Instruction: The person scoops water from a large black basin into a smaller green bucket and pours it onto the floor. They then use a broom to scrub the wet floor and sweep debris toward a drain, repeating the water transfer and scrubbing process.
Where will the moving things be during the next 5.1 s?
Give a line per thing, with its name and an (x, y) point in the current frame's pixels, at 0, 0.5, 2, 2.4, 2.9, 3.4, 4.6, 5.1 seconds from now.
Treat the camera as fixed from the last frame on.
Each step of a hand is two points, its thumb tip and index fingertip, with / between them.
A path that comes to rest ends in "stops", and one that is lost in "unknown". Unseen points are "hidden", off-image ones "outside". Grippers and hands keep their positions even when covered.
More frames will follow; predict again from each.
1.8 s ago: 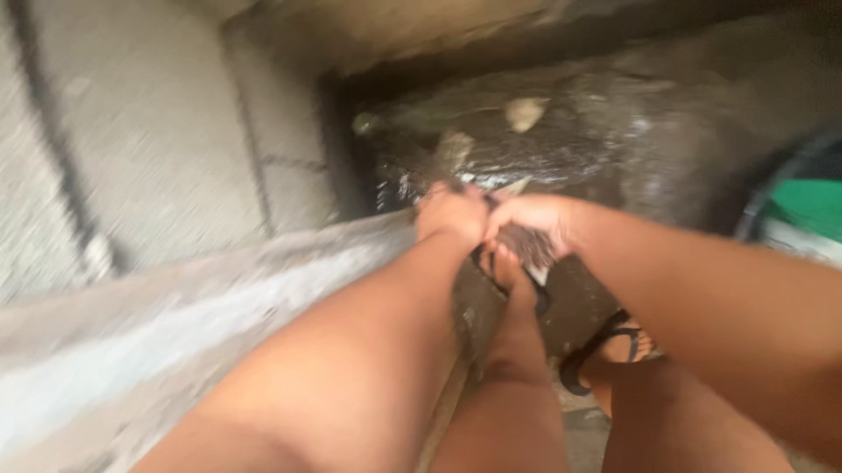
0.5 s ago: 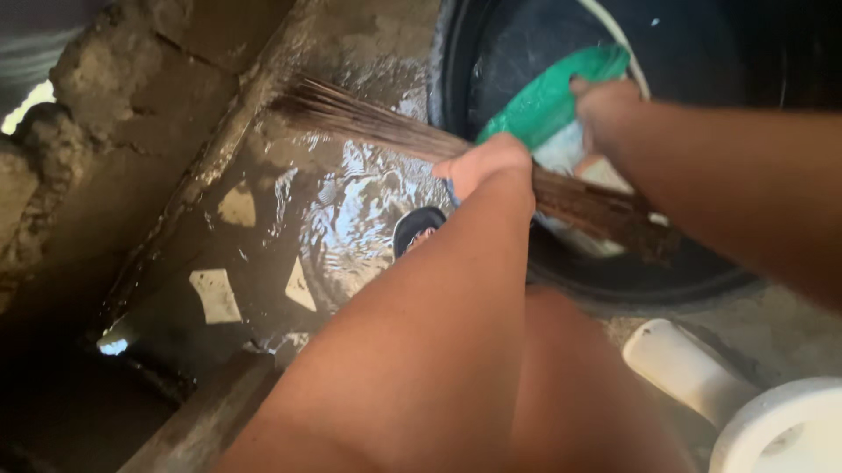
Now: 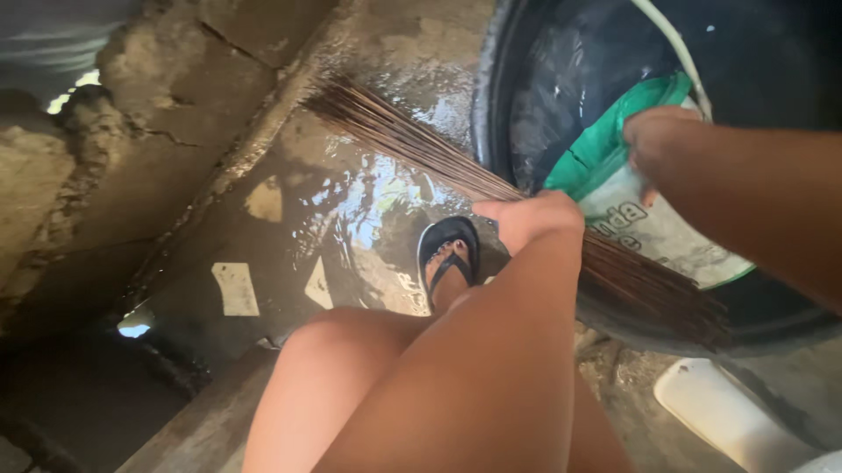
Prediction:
brown stick broom: (507, 204) (453, 171) (500, 53) (461, 249) (379, 143) (262, 223) (340, 369) (361, 457)
green bucket with white label: (645, 191) (645, 163) hidden hidden (754, 177) (731, 239) (618, 139) (729, 148)
left hand: (538, 196)/(462, 210) (478, 142)/(424, 168) outside/(538, 44) (569, 172)/(543, 191) (393, 144)/(384, 170) (266, 233)/(286, 241) (380, 360)/(340, 348) (402, 437)/(403, 435)
right hand: (622, 108)/(640, 122) (715, 170)/(710, 177) unknown

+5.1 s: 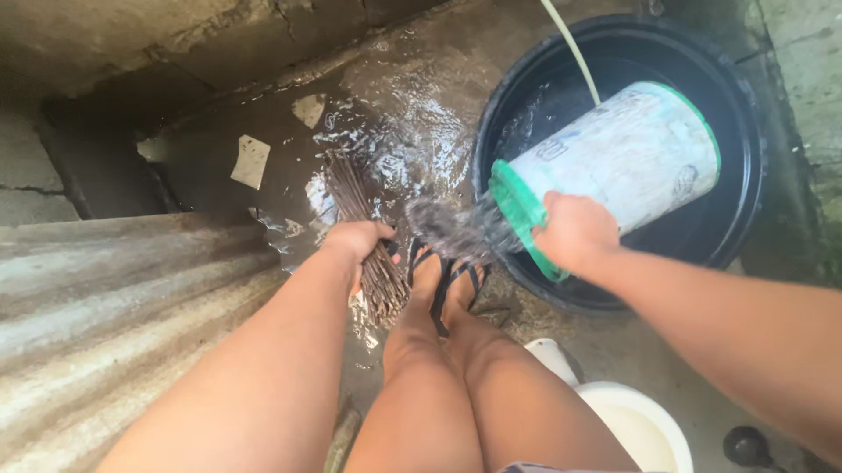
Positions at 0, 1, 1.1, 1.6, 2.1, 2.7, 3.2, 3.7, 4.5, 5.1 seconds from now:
brown stick broom: (362, 234) (363, 243) (363, 248) (412, 439) (392, 390) (382, 260) (366, 171) (379, 87) (209, 163) (189, 142)
green bucket with white label: (605, 171) (582, 167) stops
left hand: (392, 230)/(389, 235) (369, 223)/(392, 232) (366, 229)/(395, 231) (338, 379)/(349, 384) (314, 392)/(320, 395) (271, 268)/(281, 277) (257, 208)/(263, 224) (242, 192)/(250, 210) (149, 206)/(178, 218) (124, 188)/(147, 194)
right hand: (539, 232)/(552, 218) (437, 193)/(457, 197) (375, 215)/(404, 230) (417, 443)/(408, 413) (423, 399)/(402, 370) (394, 222)/(372, 217) (378, 138)/(362, 140) (397, 111)/(397, 92) (193, 161)/(206, 163) (172, 138)/(185, 143)

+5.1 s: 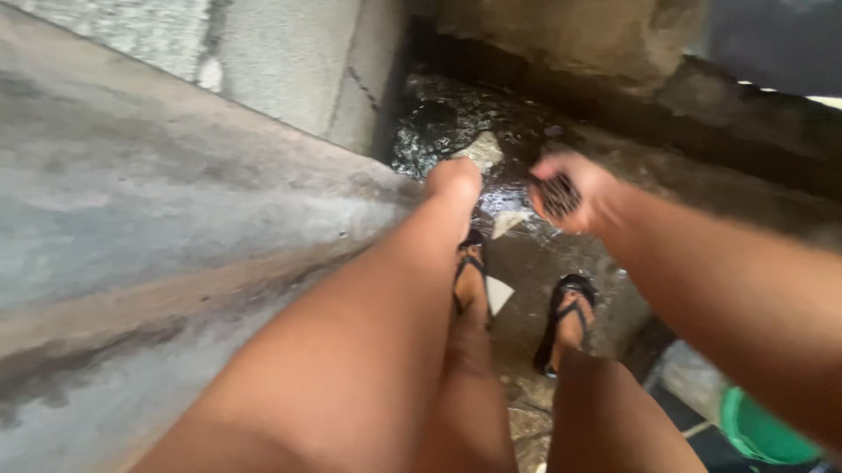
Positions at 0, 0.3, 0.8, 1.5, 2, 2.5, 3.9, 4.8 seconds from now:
brown stick broom: (553, 184) (582, 215) (518, 163) (611, 239) (546, 174) (513, 173) (652, 220) (628, 191)
left hand: (466, 170)/(461, 176) (454, 202)/(441, 199) (456, 198)/(430, 184) (458, 186)/(449, 178) (453, 176)/(447, 192) (455, 178)/(451, 201) (521, 284)/(512, 294) (535, 214)/(529, 221)
right hand: (544, 171)/(546, 179) (592, 232)/(588, 241) (542, 187)/(539, 197) (613, 245)/(610, 254) (567, 201)/(561, 205) (514, 169)/(519, 178) (680, 250)/(683, 251) (625, 168)/(614, 169)

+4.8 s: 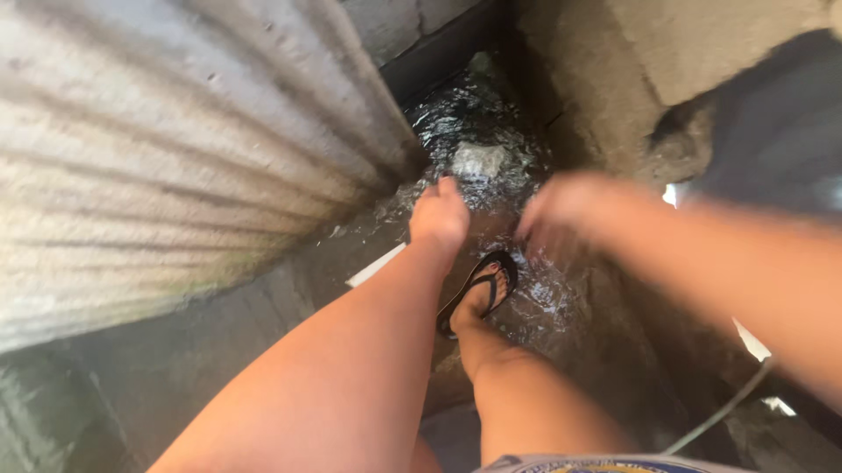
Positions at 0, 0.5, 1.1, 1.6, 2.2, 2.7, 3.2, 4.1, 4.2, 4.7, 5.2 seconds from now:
brown stick broom: (526, 230) (543, 174) (518, 257) (500, 334) (496, 308) (469, 234) (436, 147) (525, 321) (519, 290) (515, 279) (514, 182)
left hand: (443, 179)/(443, 193) (429, 183)/(434, 198) (439, 105)/(441, 127) (417, 135)/(423, 173) (410, 147)/(417, 166) (416, 181)/(415, 178) (411, 155)/(412, 160) (421, 149)/(426, 158) (421, 152)/(425, 159) (411, 141)/(416, 148) (391, 201)/(404, 206)
right hand: (536, 208)/(532, 207) (564, 172)/(572, 188) (520, 243)/(517, 247) (494, 320)/(485, 325) (492, 292)/(489, 300) (463, 260)/(459, 267) (451, 172)/(442, 187) (523, 302)/(516, 312) (523, 258)/(519, 269) (517, 254)/(510, 262) (520, 183)/(520, 198)

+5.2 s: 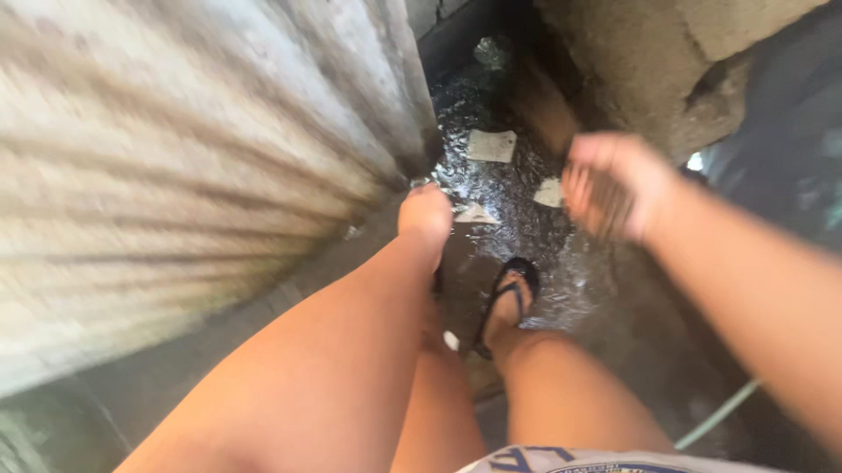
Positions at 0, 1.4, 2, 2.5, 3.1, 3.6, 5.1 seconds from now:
brown stick broom: (568, 147) (677, 281) (525, 114) (513, 82) (504, 87) (543, 217) (540, 284)
left hand: (430, 184)/(439, 189) (480, 214)/(485, 219) (442, 159)/(446, 165) (442, 129)/(445, 142) (447, 118)/(449, 134) (448, 126)/(449, 142) (378, 320)/(370, 316)
right hand: (576, 147)/(576, 163) (711, 311)/(705, 319) (538, 123)/(534, 144) (517, 70)/(513, 81) (502, 66)/(503, 75) (543, 195)/(545, 198) (547, 307)/(542, 287)

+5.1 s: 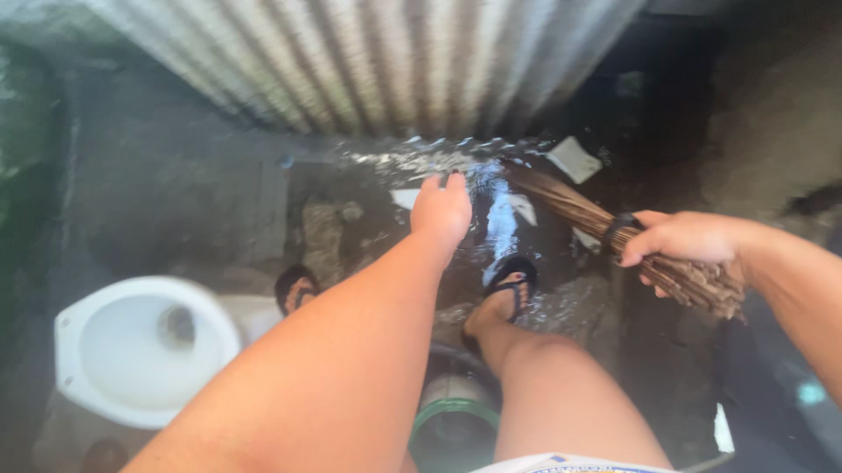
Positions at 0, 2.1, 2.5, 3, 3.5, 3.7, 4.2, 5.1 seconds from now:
brown stick broom: (618, 236) (356, 273) (526, 236) (654, 248) (583, 238) (603, 204) (656, 109) (647, 184)
left hand: (456, 176)/(435, 180) (303, 192)/(297, 184) (383, 177)/(370, 168) (528, 184)/(506, 166) (668, 153)/(643, 132) (706, 101)/(680, 84) (590, 127)/(570, 137) (617, 92)/(590, 111)
right hand: (615, 254)/(610, 245) (354, 306)/(382, 285) (520, 258)/(520, 262) (641, 259)/(636, 282) (596, 236)/(595, 229) (647, 119)/(625, 114) (674, 85)/(669, 99) (656, 189)/(638, 192)

